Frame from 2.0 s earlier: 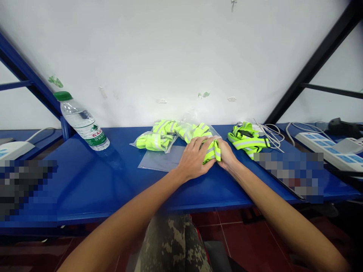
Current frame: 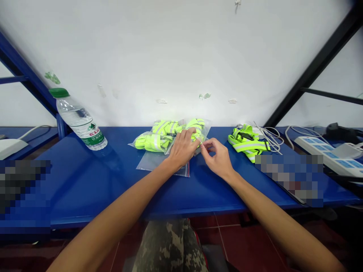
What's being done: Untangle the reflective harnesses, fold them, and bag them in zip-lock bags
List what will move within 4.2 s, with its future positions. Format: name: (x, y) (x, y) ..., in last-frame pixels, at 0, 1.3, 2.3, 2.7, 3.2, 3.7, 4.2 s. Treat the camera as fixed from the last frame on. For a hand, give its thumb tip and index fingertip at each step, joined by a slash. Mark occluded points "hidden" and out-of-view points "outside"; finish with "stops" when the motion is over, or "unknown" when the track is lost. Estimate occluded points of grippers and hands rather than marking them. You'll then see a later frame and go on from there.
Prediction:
neon yellow reflective harness: (196, 133) (190, 142) (189, 132) (189, 133) (191, 135) stops
clear zip-lock bag: (196, 131) (189, 139) (189, 134) (190, 135) (191, 137) stops
left hand: (196, 145)/(199, 141) (191, 150)/(190, 149) (185, 144)/(183, 141) (182, 144)/(183, 143) (185, 151)/(184, 149) (183, 151)/(184, 153) (188, 154)/(192, 154)
right hand: (201, 147)/(202, 147) (199, 147)/(197, 142) (200, 143)/(198, 143) (202, 145)/(198, 139) (200, 150)/(199, 143) (203, 146)/(199, 147) (203, 152)/(200, 153)

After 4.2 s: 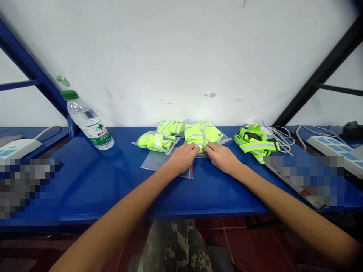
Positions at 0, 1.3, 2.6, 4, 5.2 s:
neon yellow reflective harness: (196, 136) (199, 133) (178, 154) (182, 157) (182, 158)
clear zip-lock bag: (196, 138) (200, 134) (179, 154) (183, 157) (184, 156)
left hand: (193, 153)/(197, 154) (196, 128)/(195, 121) (196, 137)/(194, 138) (198, 144)/(201, 134) (195, 132)/(191, 119)
right hand: (209, 152)/(205, 153) (214, 135)/(211, 135) (196, 148)/(199, 143) (197, 147)/(203, 139) (198, 147)/(203, 139)

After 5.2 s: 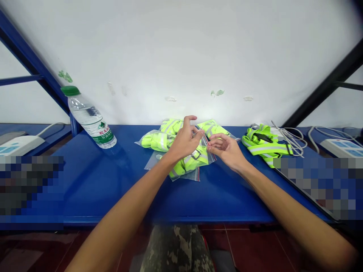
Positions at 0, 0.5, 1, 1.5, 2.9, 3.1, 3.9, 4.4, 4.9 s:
neon yellow reflective harness: (188, 159) (190, 159) (190, 160) (190, 161) (188, 157) (187, 157) (190, 159) (193, 160) (198, 156)
clear zip-lock bag: (189, 158) (191, 158) (191, 159) (190, 159) (189, 155) (188, 154) (191, 157) (193, 159) (199, 154)
left hand: (202, 133)/(198, 119) (205, 137)/(201, 119) (208, 141)/(207, 122) (206, 143)/(204, 120) (194, 132)/(192, 113) (192, 130)/(190, 112) (201, 135)/(202, 120) (205, 134)/(206, 122) (208, 140)/(192, 147)
right hand: (206, 148)/(210, 140) (204, 149)/(209, 141) (205, 146)/(211, 141) (206, 147)/(208, 141) (206, 150)/(215, 159) (207, 148)/(215, 160) (207, 146)/(210, 153) (205, 146)/(211, 153) (211, 141)/(214, 149)

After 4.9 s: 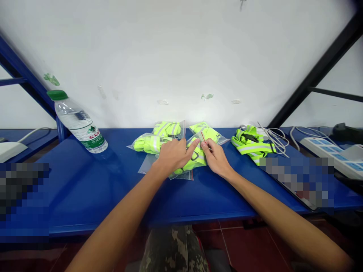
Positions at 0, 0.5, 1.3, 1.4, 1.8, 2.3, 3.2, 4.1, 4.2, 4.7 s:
neon yellow reflective harness: (190, 157) (188, 161) (193, 143) (193, 144) (193, 146) (179, 142) (177, 118) (196, 121) (200, 123) (202, 124)
clear zip-lock bag: (190, 156) (190, 159) (196, 142) (196, 143) (194, 146) (186, 142) (179, 121) (198, 123) (200, 125) (202, 125)
bagged reflective harness: (150, 144) (150, 144) (150, 144) (150, 144) (150, 144) (146, 143) (162, 124) (164, 129) stops
left hand: (198, 142)/(184, 149) (196, 146)/(188, 151) (185, 127)/(178, 133) (187, 128)/(179, 135) (187, 132)/(181, 135) (168, 120)/(166, 126) (170, 97)/(160, 100) (199, 107)/(197, 114) (205, 108)/(200, 105) (200, 129)/(194, 117)
right hand: (202, 143)/(204, 151) (198, 143)/(196, 151) (212, 130)/(204, 133) (208, 131)/(202, 131) (198, 136)/(199, 135) (198, 132)/(198, 132) (184, 106)/(187, 109) (205, 133)/(203, 119) (206, 132)/(203, 121) (204, 139)/(205, 125)

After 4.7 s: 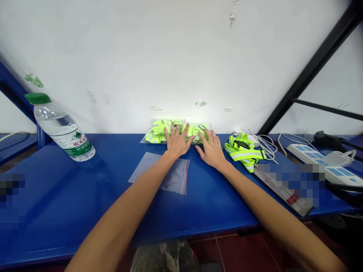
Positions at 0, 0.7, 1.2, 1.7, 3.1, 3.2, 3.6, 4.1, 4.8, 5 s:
neon yellow reflective harness: (196, 133) (198, 141) stops
clear zip-lock bag: (196, 133) (199, 142) stops
neon yellow reflective harness: (244, 150) (244, 150) (236, 151) (232, 158) (224, 117) (204, 114) (197, 165) (206, 172) (190, 155) (186, 142)
left hand: (194, 136)/(188, 123) (195, 147)/(191, 134) (198, 143)/(194, 133) (197, 139)/(195, 141) (122, 123)/(129, 119) (118, 122)/(126, 119) (138, 127)/(134, 131) (189, 157)/(190, 147) (174, 120)/(183, 111) (165, 128)/(178, 112)
right hand: (197, 146)/(199, 132) (202, 150)/(206, 148) (223, 154)/(220, 147) (195, 154)/(196, 146) (310, 100)/(334, 92) unknown

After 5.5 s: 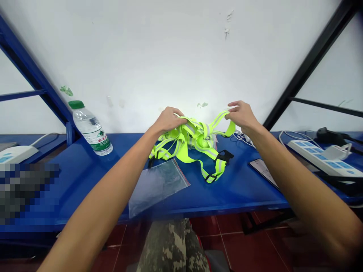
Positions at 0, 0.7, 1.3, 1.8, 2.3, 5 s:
neon yellow reflective harness: (192, 141) (196, 152) (195, 146) (207, 115) (210, 124) (197, 139)
left hand: (187, 121)/(185, 121) (187, 129)/(183, 123) (176, 115)/(177, 114) (165, 101)/(165, 102) (176, 109)/(165, 104) unknown
right hand: (225, 119)/(226, 107) (199, 143)/(192, 132) (204, 140)/(198, 132) (257, 67)/(250, 61) (242, 87)/(234, 90) (239, 108)/(236, 100)

